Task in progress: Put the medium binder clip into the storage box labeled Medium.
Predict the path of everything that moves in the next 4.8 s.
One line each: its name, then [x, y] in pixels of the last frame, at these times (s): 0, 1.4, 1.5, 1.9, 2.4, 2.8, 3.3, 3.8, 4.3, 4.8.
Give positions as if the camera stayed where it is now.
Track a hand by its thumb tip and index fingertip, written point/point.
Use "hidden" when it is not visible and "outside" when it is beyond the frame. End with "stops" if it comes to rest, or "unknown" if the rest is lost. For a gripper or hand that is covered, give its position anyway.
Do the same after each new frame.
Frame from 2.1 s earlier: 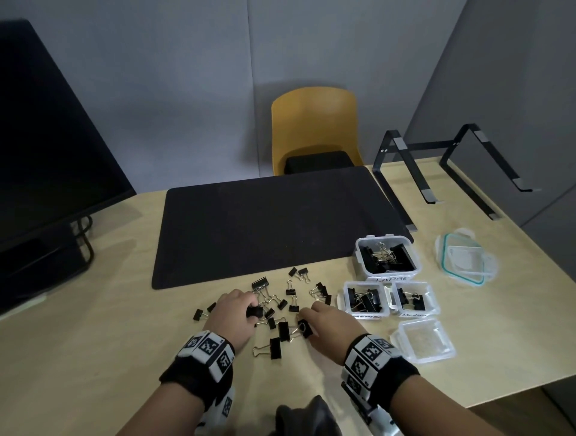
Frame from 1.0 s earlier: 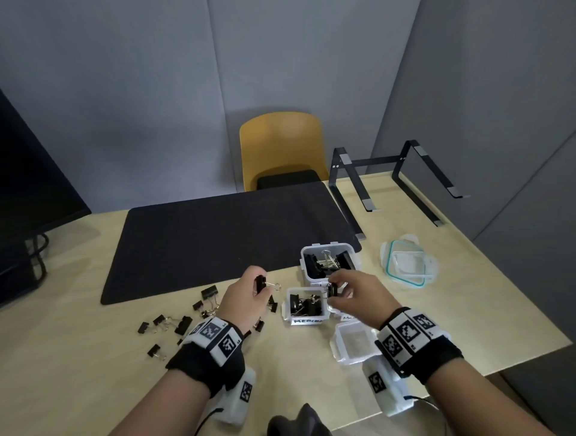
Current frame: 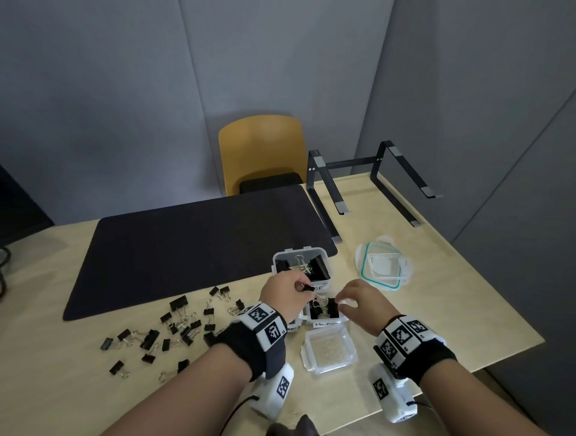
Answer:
medium black binder clip: [183, 366] [183, 366] [183, 366] [183, 366] [185, 363] [193, 345] [232, 326] [256, 320] [270, 306] [281, 300]
medium black binder clip: [210, 339] [210, 339] [210, 339] [210, 339] [212, 342] [221, 329] [308, 300] [326, 304] stops
left hand: [311, 289]/[312, 284] [260, 314]/[264, 305] [236, 323]/[242, 314] [187, 380]/[192, 340] [189, 367]/[192, 348] [196, 350]/[202, 327] [238, 331]/[239, 313] [262, 326]/[264, 308] [277, 312]/[276, 291] [286, 306]/[288, 286]
right hand: [338, 304]/[333, 300] [310, 309]/[303, 302] [292, 319]/[284, 311] [233, 351]/[226, 338] [213, 345]/[217, 331] [218, 336]/[225, 320] [309, 309]/[313, 297] [328, 303]/[329, 295] [327, 305]/[323, 297] [343, 297]/[347, 290]

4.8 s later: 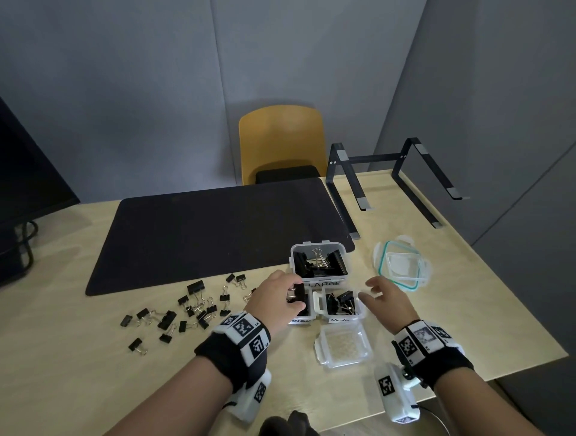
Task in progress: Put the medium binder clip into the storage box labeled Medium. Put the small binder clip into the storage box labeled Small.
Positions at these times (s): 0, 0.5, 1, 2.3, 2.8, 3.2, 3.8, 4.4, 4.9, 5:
medium black binder clip: [298, 292] [339, 299] [339, 304] [336, 301] [337, 302] hidden hidden hidden hidden hidden
left hand: [303, 298]/[306, 278] [343, 306]/[346, 286] [334, 300]/[338, 299] [345, 301]/[342, 285] [345, 298]/[341, 287] [340, 299]/[341, 286] [336, 303]/[337, 285] [223, 316]/[228, 309] [154, 330]/[158, 307] [149, 336]/[156, 310]
right hand: [360, 294]/[364, 287] [361, 301]/[357, 297] [353, 297]/[355, 296] [351, 303]/[361, 306] [350, 303]/[362, 304] [356, 304]/[359, 303] [351, 302]/[360, 300] [311, 293]/[309, 290] [227, 319]/[224, 312] [222, 311]/[219, 305]

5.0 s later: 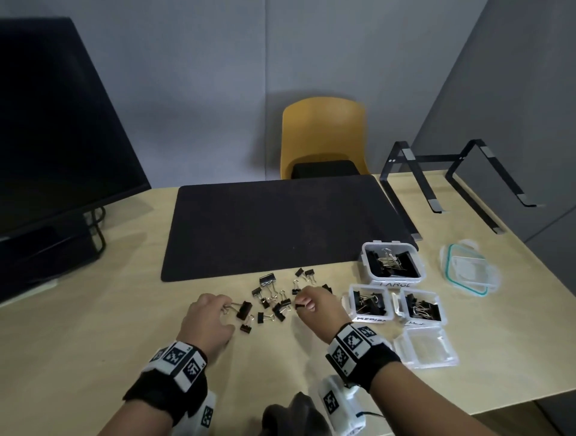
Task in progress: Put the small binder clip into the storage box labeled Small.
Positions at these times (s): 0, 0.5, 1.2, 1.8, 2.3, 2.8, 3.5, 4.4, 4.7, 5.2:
medium black binder clip: [244, 310] [246, 310] [260, 301] [307, 293] [322, 297] [328, 298] [329, 290] [416, 300] [430, 305] [420, 304]
medium black binder clip: [267, 280] [265, 280] [292, 284] [362, 279] [365, 298] [363, 296] [363, 297] hidden hidden hidden
left hand: [229, 324]/[231, 300] [242, 310]/[253, 290] [254, 301]/[257, 295] [303, 291]/[307, 285] [318, 295]/[319, 291] [325, 297]/[328, 294] [329, 289]/[334, 287] [406, 293]/[410, 293] [420, 296]/[422, 297] [417, 294]/[418, 289]
right hand: [301, 305]/[295, 299] [271, 286]/[264, 267] [285, 282]/[288, 278] [363, 282]/[360, 274] [366, 289]/[374, 295] [371, 294]/[366, 290] [385, 291]/[379, 283] [438, 304]/[427, 286] [436, 305]/[428, 287] [428, 303]/[431, 297]

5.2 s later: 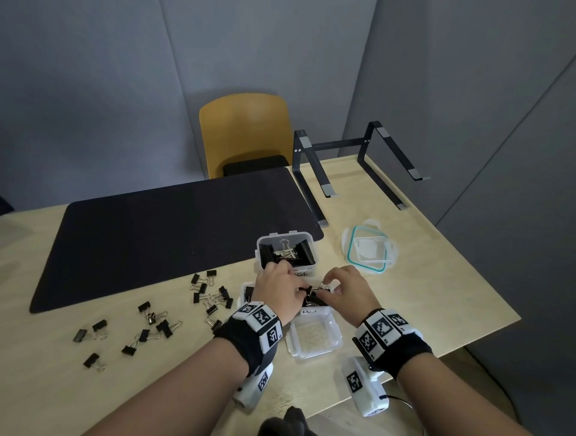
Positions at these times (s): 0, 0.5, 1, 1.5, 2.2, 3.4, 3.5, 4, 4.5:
small black binder clip: [216, 325] [216, 325] [216, 325] [216, 325] [216, 325] [217, 335] [218, 335] [257, 321] [312, 331]
small black binder clip: [162, 325] [162, 325] [162, 325] [162, 325] hidden [184, 336] [187, 337] [211, 322] [230, 311]
left hand: [306, 282]/[311, 277] [300, 283]/[306, 276] [298, 292]/[300, 279] [294, 291]/[296, 275] [187, 326]/[192, 306] [183, 326]/[189, 319] [187, 328]/[190, 321] [210, 313]/[211, 318] [233, 307]/[238, 303]
right hand: [319, 289]/[324, 283] [311, 298]/[309, 282] [313, 298]/[311, 284] [316, 290]/[315, 276] [239, 333]/[237, 321] [217, 335]/[219, 325] [218, 336]/[219, 326] [257, 325]/[252, 314] [319, 334]/[312, 331]

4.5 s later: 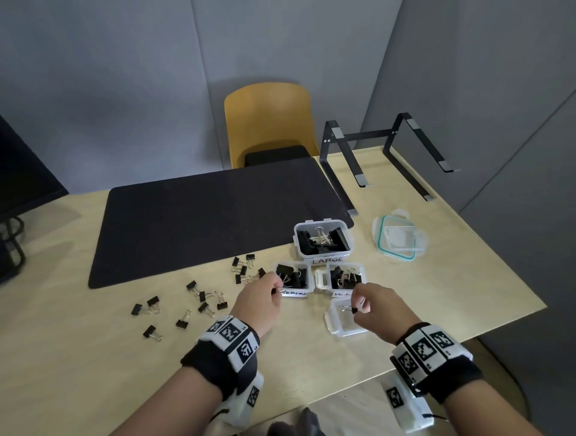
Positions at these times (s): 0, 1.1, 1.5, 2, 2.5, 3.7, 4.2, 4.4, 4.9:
small black binder clip: [275, 290] [328, 311] [321, 309] [321, 309] [321, 309] hidden hidden hidden hidden
small black binder clip: [221, 306] [221, 306] [221, 306] [224, 306] [226, 305] [322, 302] [322, 307] hidden hidden
small black binder clip: [252, 291] [252, 291] [252, 291] [252, 291] [251, 302] [337, 311] [336, 311] hidden hidden
left hand: [278, 287]/[282, 284] [330, 304]/[330, 292] [272, 292]/[276, 290] [222, 302]/[226, 299] [233, 302]/[225, 295] [324, 298]/[329, 291] [309, 301]/[312, 294] [259, 285]/[262, 277] [237, 281]/[240, 269]
right hand: [359, 313]/[355, 310] [348, 303]/[343, 297] [322, 293]/[316, 284] [260, 312]/[252, 295] [253, 305]/[249, 296] [340, 302]/[335, 291] [338, 296]/[332, 284] [315, 293]/[308, 283] [269, 313]/[262, 301]

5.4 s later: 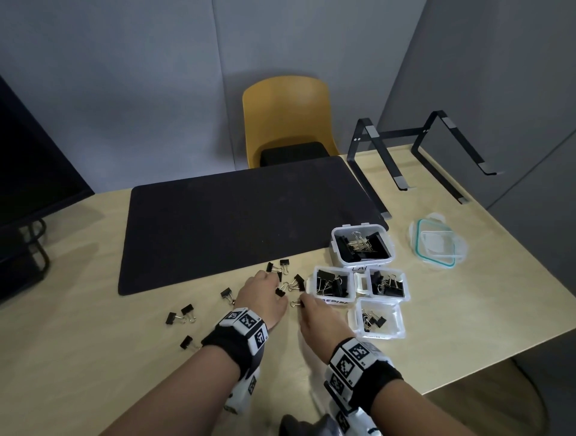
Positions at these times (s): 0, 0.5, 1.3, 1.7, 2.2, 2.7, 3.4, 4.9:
small black binder clip: [280, 292] [276, 292] [336, 302] [371, 319] hidden hidden hidden hidden
small black binder clip: [300, 304] [305, 316] [381, 314] [386, 323] hidden hidden hidden hidden
small black binder clip: [279, 276] [279, 276] [279, 276] [279, 276] [280, 281] [280, 286] [271, 294] [369, 315]
small black binder clip: [301, 286] [301, 286] [301, 286] [301, 286] [301, 286] [301, 286] [298, 293] [385, 317]
left hand: [286, 290]/[279, 278] [277, 289]/[275, 280] [339, 298]/[339, 285] [380, 315]/[376, 296] [292, 282]/[293, 273] [280, 290]/[284, 272] [265, 292]/[273, 288] [368, 308]/[378, 292]
right hand: [302, 308]/[298, 305] [308, 314]/[303, 310] [384, 311]/[377, 299] [398, 313]/[386, 299] [365, 300]/[354, 288] [311, 315]/[300, 287] [305, 303]/[299, 291] [394, 315]/[389, 306]

